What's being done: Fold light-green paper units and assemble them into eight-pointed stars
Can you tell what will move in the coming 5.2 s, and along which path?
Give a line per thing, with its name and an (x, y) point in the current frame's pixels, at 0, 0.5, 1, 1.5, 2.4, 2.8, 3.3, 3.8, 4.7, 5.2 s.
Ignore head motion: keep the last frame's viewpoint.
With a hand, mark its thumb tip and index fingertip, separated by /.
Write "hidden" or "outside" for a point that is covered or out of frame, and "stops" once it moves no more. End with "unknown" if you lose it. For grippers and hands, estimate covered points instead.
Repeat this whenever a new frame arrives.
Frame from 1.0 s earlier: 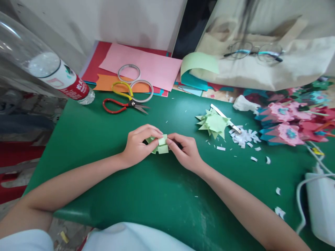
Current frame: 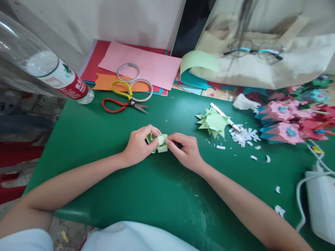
small folded light-green paper unit: (159, 143) (158, 143) (158, 143) (158, 144) (159, 146) (159, 147) (160, 147) (160, 143) (163, 135) (166, 138)
left hand: (158, 137)/(158, 138) (160, 136)/(157, 136) (163, 138)/(161, 136) (164, 136)/(161, 137) (163, 141)/(163, 141) (163, 140)/(162, 143) (163, 141)/(163, 142) (164, 142)/(162, 141) (166, 144)/(162, 128) (167, 147)/(167, 133)
right hand: (166, 139)/(166, 146) (167, 138)/(166, 146) (168, 139)/(167, 147) (167, 139)/(167, 148) (168, 139)/(169, 146) (168, 139)/(168, 146) (170, 139)/(170, 145) (167, 138)/(169, 144) (172, 132)/(176, 141) (169, 137)/(176, 148)

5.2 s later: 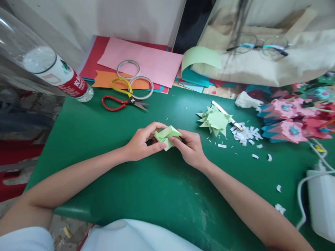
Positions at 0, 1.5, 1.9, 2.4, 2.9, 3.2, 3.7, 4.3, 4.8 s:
small folded light-green paper unit: (167, 137) (167, 139) (167, 139) (168, 140) (166, 142) (167, 142) (165, 143) (160, 143) (163, 141)
left hand: (168, 146)/(168, 131) (163, 132)/(161, 141) (163, 136)/(163, 143) (164, 136)/(164, 142) (164, 136)/(164, 142) (164, 136)/(165, 141) (165, 135)/(164, 141) (161, 130)/(159, 139) (165, 135)/(164, 136)
right hand: (170, 136)/(177, 146) (175, 133)/(172, 134) (175, 133)/(172, 133) (175, 134)/(169, 131) (174, 135)/(168, 136) (174, 136)/(169, 136) (171, 135)/(168, 137) (165, 142)/(160, 131) (165, 143)/(162, 126)

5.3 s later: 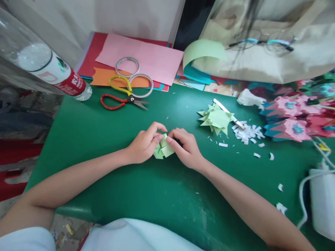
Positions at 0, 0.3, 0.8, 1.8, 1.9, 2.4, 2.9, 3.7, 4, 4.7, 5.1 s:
small folded light-green paper unit: (163, 146) (163, 146) (167, 140) (162, 139) (162, 139) (162, 141) (162, 141) (161, 142) (161, 144) (163, 148) (161, 144)
left hand: (163, 135)/(165, 133) (163, 136)/(166, 130) (168, 144)/(163, 140) (161, 134)/(160, 135) (161, 135)/(159, 136) (162, 134)/(163, 131) (163, 134)/(162, 137) (164, 137)/(166, 138) (166, 136)/(164, 140) (168, 145)/(164, 149) (166, 140)/(156, 145)
right hand: (166, 137)/(171, 146) (168, 135)/(173, 146) (177, 131)/(179, 142) (168, 136)/(172, 143) (167, 136)/(172, 144) (165, 138)/(176, 148) (165, 139)/(175, 149) (168, 139)/(175, 148) stops

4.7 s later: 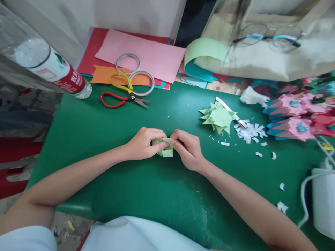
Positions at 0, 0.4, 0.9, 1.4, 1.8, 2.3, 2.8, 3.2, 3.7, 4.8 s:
small folded light-green paper unit: (164, 147) (163, 143) (164, 135) (170, 133) (173, 131) (171, 139) stops
left hand: (169, 144)/(165, 148) (167, 139)/(157, 144) (165, 133)/(165, 129) (170, 131)/(170, 131) (175, 135)/(172, 134) (172, 142)/(169, 131) (171, 135)/(170, 130) (168, 131)/(172, 128) (167, 130)/(171, 134) (167, 136)/(169, 136)
right hand: (170, 138)/(174, 147) (169, 138)/(174, 148) (172, 135)/(176, 145) (177, 130)/(179, 141) (180, 129)/(181, 138) (176, 135)/(179, 142) (176, 135)/(183, 143) (177, 135)/(184, 144) (177, 134)/(184, 145) (179, 140)/(176, 139)

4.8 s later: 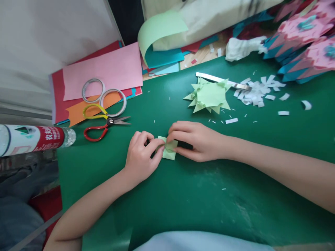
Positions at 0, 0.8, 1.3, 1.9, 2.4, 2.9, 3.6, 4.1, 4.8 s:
small folded light-green paper unit: (167, 148) (166, 148) (168, 149) (171, 154) (172, 154) (172, 155) (172, 154) (172, 153) (167, 146)
left hand: (161, 144)/(163, 143) (165, 153)/(167, 150) (177, 170)/(170, 151) (187, 189)/(175, 159) (186, 187)/(172, 156) (185, 184)/(174, 155) (183, 182)/(172, 154) (184, 183)/(172, 155) (180, 177)/(170, 149)
right hand: (174, 145)/(170, 145) (178, 157)/(180, 153) (180, 162)/(178, 156) (183, 158)/(187, 155) (177, 148)/(180, 150) (172, 146)/(176, 149) (172, 145)/(174, 141) (177, 143)/(174, 139) (174, 145)/(176, 141)

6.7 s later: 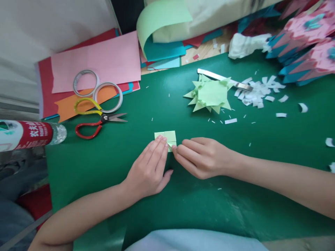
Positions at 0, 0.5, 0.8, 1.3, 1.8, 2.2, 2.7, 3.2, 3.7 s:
small folded light-green paper unit: (166, 140) (166, 140) (166, 140) (167, 140) (166, 140) (166, 141) (166, 141) (168, 147) (168, 147)
left hand: (170, 168)/(169, 145) (170, 167)/(169, 144) (170, 167)/(171, 144) (170, 166)/(169, 144) (173, 170)/(172, 146) (175, 175)/(175, 146) (174, 172)/(171, 145) (178, 179)/(170, 151) (176, 175)/(169, 149)
right hand: (175, 154)/(183, 156) (177, 154)/(182, 155) (178, 155)/(183, 155) (178, 150)/(179, 150) (178, 150)/(194, 155) (181, 142)/(177, 142) (177, 144)/(174, 141) (177, 147)/(178, 146) (175, 141)/(176, 144)

